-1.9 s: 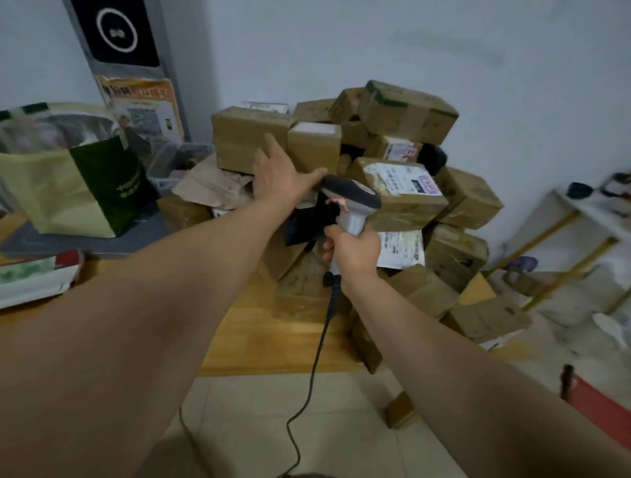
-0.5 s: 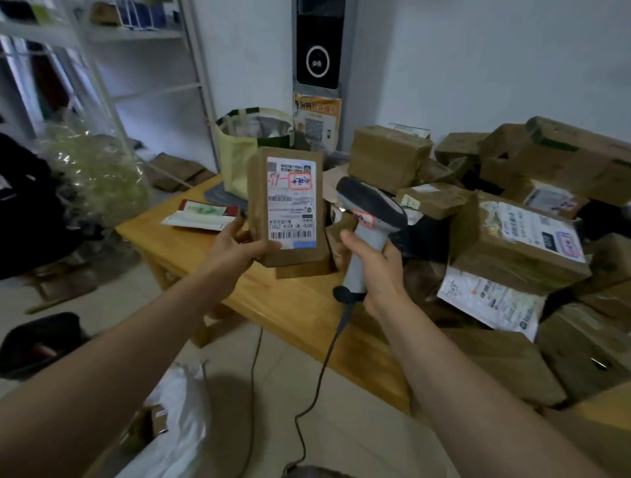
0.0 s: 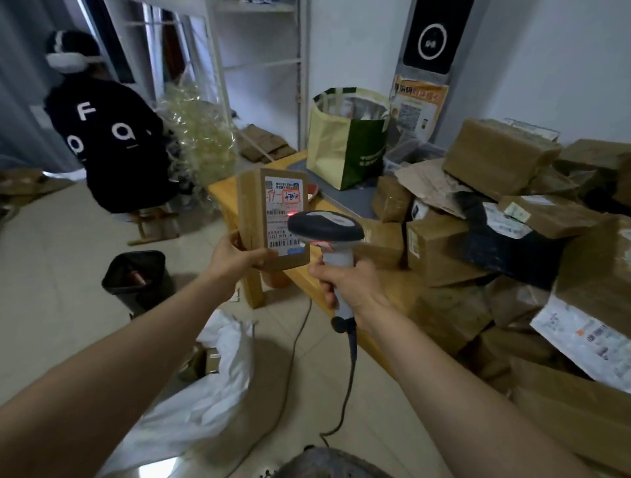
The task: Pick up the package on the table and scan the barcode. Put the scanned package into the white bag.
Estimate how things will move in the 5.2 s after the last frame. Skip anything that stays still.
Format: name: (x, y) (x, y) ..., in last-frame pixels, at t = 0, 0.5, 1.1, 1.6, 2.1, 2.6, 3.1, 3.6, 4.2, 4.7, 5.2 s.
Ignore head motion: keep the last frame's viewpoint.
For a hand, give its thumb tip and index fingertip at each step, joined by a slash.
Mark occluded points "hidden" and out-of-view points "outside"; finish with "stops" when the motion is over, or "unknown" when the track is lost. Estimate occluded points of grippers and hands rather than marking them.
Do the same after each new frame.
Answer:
grey handheld barcode scanner: (333, 246) (301, 248) (274, 249) (231, 297) (229, 332) (237, 333) (285, 309) (477, 319) outside outside (478, 245)
small cardboard box with blue-marked label: (274, 219) (250, 229) (222, 242) (166, 369) (176, 399) (194, 382) (198, 399) stops
cardboard box with 070 label: (601, 276) (601, 276) (601, 276) (601, 276) (601, 276) (601, 276) (601, 276) (601, 276) outside outside (477, 168)
left hand: (275, 253)/(258, 235) (253, 260)/(228, 245) (225, 269)/(208, 267) (152, 350)/(151, 375) (159, 372)/(169, 385) (193, 362)/(196, 369) (253, 327)/(249, 300) (426, 318)/(435, 287) outside (600, 286)/outside (407, 196)/(456, 88)
right hand: (308, 268)/(314, 267) (278, 270)/(285, 271) (253, 271)/(259, 272) (216, 316)/(220, 316) (218, 348)/(222, 347) (228, 350)/(230, 348) (271, 328)/(273, 325) (443, 328)/(449, 335) outside outside (446, 263)/(458, 260)

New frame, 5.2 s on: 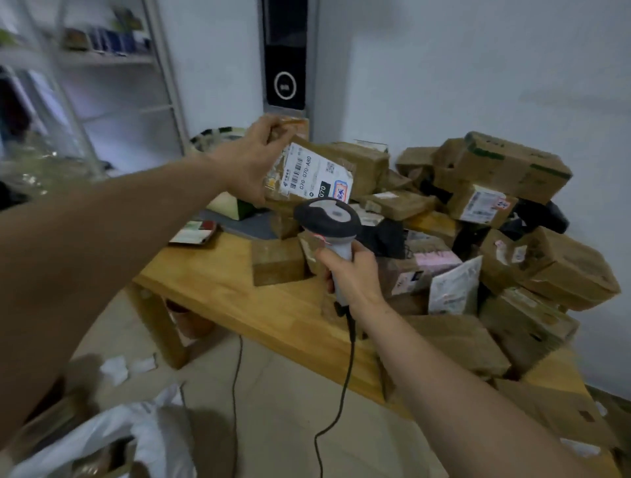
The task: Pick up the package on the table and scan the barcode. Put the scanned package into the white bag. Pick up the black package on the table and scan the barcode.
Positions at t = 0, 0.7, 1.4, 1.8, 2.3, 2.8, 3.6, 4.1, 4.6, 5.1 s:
grey handheld barcode scanner: (333, 235) (189, 267) (151, 293) (127, 361) (139, 404) (157, 404) (222, 315) (375, 262) (431, 264) (408, 257)
cardboard box with 070 label: (311, 177) (141, 254) (96, 301) (43, 437) (84, 464) (98, 456) outside stops
black plastic mailer package: (380, 232) (380, 232) (380, 232) (380, 232) (380, 232) (380, 232) (380, 232) (380, 232) (367, 228) (341, 234)
left hand: (277, 210)/(289, 122) (97, 284)/(143, 200) (73, 338)/(79, 253) (44, 427)/(4, 457) (88, 454)/(59, 475) (107, 464)/(87, 460) (183, 339)/(185, 301) (317, 237)/(316, 235) (361, 218)/(347, 217) (324, 229)/(307, 220)
right hand: (316, 255)/(323, 250) (195, 299)/(196, 283) (154, 325)/(151, 302) (123, 386)/(127, 375) (136, 425)/(140, 419) (154, 423)/(158, 419) (205, 330)/(211, 338) (353, 267)/(356, 276) (410, 269)/(411, 278) (388, 260)/(391, 268)

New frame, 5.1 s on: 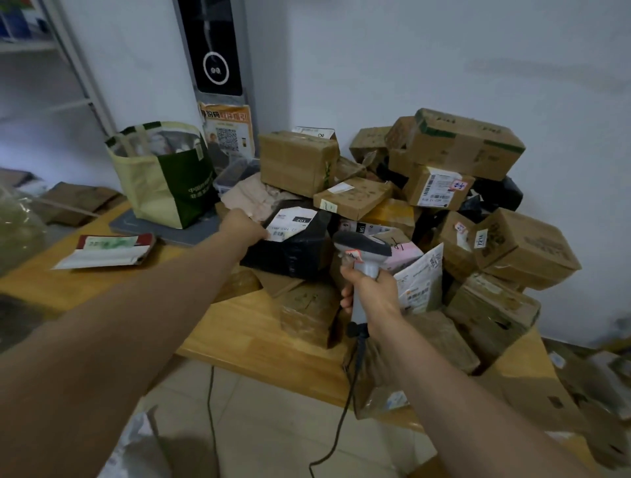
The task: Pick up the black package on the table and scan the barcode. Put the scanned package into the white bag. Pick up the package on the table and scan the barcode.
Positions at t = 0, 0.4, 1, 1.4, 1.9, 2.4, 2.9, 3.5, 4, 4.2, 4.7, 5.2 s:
grey handheld barcode scanner: (364, 261) (356, 262) (367, 260) (342, 237) (251, 247) (220, 262) (159, 293) (70, 420) (86, 437) (101, 416) (206, 322) (320, 282)
black plastic mailer package: (291, 239) (293, 239) (291, 221) (242, 167) (175, 224) (150, 259) (112, 286) outside outside outside stops
cardboard box with 69.9 sticker: (278, 279) (278, 279) (278, 279) (278, 279) (278, 279) (278, 279) (278, 279) (278, 279) (278, 279) (278, 279) (278, 279) (288, 253)
left hand: (269, 237)/(250, 227) (286, 238)/(293, 254) (284, 208)/(275, 205) (245, 135)/(225, 96) (174, 186)/(158, 150) (137, 214)/(119, 174) (67, 262)/(52, 224) outside outside outside/(26, 473) (180, 337)/(174, 306) (255, 231)/(270, 247)
right hand: (342, 268)/(346, 276) (335, 271)/(340, 279) (346, 268)/(354, 275) (324, 257)/(327, 262) (226, 273)/(238, 278) (197, 291)/(212, 297) (134, 325)/(147, 324) (45, 454)/(58, 452) (72, 471)/(76, 467) (86, 447)/(91, 442) (190, 344)/(195, 347) (302, 297)/(308, 301)

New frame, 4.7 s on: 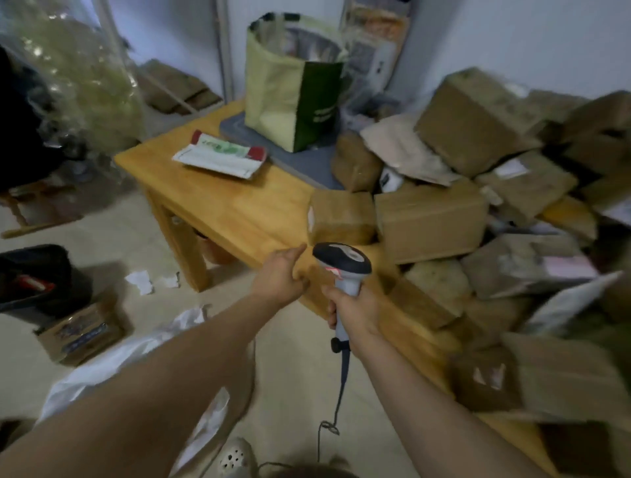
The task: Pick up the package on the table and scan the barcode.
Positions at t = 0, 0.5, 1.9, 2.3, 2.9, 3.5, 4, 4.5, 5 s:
grey handheld barcode scanner: (345, 274) (489, 276) (481, 287) (482, 284) (402, 274) (394, 271) (385, 269) (369, 279) (353, 294)
cardboard box with 69.9 sticker: (430, 221) (420, 221) (409, 244) (376, 233) (310, 223) (305, 224) (300, 226) (287, 257) (256, 270)
cardboard box with green handwriting: (478, 120) (478, 120) (478, 120) (478, 120) (478, 120) (478, 120) (478, 120) (397, 245) (389, 255)
left hand: (306, 276)/(302, 241) (414, 190)/(417, 211) (401, 227)/(377, 238) (367, 223)/(341, 230) (299, 217)/(271, 201) (295, 217)/(260, 202) (286, 218)/(251, 206) (272, 253)/(250, 250) (227, 276)/(215, 277)
right hand: (324, 290)/(331, 296) (460, 284)/(470, 293) (452, 290)/(458, 296) (454, 288)/(459, 292) (384, 300)/(390, 295) (376, 296)/(384, 292) (369, 294)/(377, 294) (357, 303)/(365, 302) (345, 317)/(353, 323)

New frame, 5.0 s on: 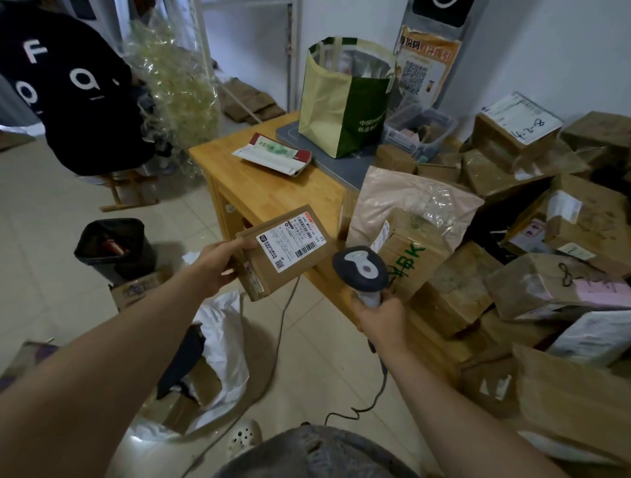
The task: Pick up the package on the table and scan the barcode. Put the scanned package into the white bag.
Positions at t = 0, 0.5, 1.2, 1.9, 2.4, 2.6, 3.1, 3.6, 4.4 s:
grey handheld barcode scanner: (363, 279) (366, 312) (370, 303) (266, 298) (218, 309) (212, 314) (214, 327) (214, 334) (189, 280)
cardboard box with 69.9 sticker: (284, 251) (284, 267) (302, 270) (153, 305) (69, 313) (83, 308) (127, 323) (117, 312) (117, 312)
cardboard box with green handwriting: (407, 254) (403, 274) (410, 262) (421, 268) stops
large white woven bag: (192, 360) (192, 360) (192, 360) (192, 360) (192, 360) (192, 360) (192, 360) (172, 360) (149, 339)
left hand: (256, 245)/(247, 247) (258, 261)/(249, 264) (274, 261)/(265, 262) (162, 313)/(153, 322) (98, 362)/(111, 375) (114, 363)/(124, 369) (157, 372)/(155, 374) (133, 413)/(135, 426) (70, 353)/(73, 358)
right hand: (353, 299)/(358, 305) (357, 340)/(360, 349) (363, 333)/(366, 335) (262, 324)/(263, 322) (212, 331)/(211, 329) (206, 334)/(206, 332) (202, 341)/(215, 334) (205, 346)/(220, 339) (183, 292)/(198, 286)

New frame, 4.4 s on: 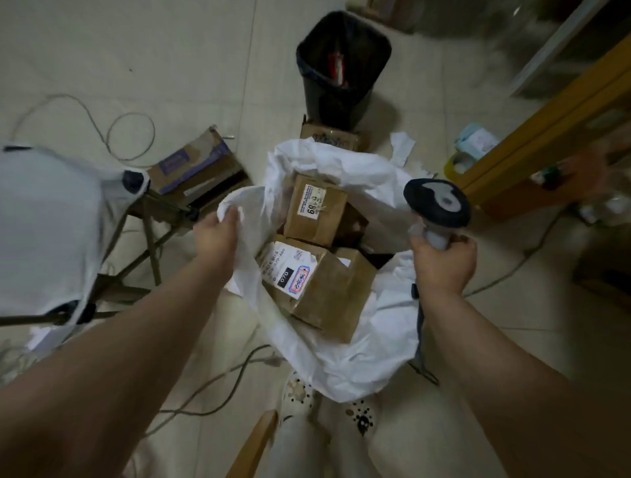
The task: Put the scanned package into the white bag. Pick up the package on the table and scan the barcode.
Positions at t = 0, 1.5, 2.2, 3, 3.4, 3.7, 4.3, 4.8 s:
grey handheld barcode scanner: (437, 215) (438, 240) (446, 283) hidden hidden hidden hidden hidden
large white woven bag: (325, 266) (309, 281) (312, 297) hidden hidden hidden hidden hidden
left hand: (231, 205)/(232, 211) (218, 235)/(198, 239) (207, 263)/(171, 244) unknown
right hand: (414, 231)/(439, 234) (424, 270)/(432, 264) (430, 315)/(441, 304) unknown

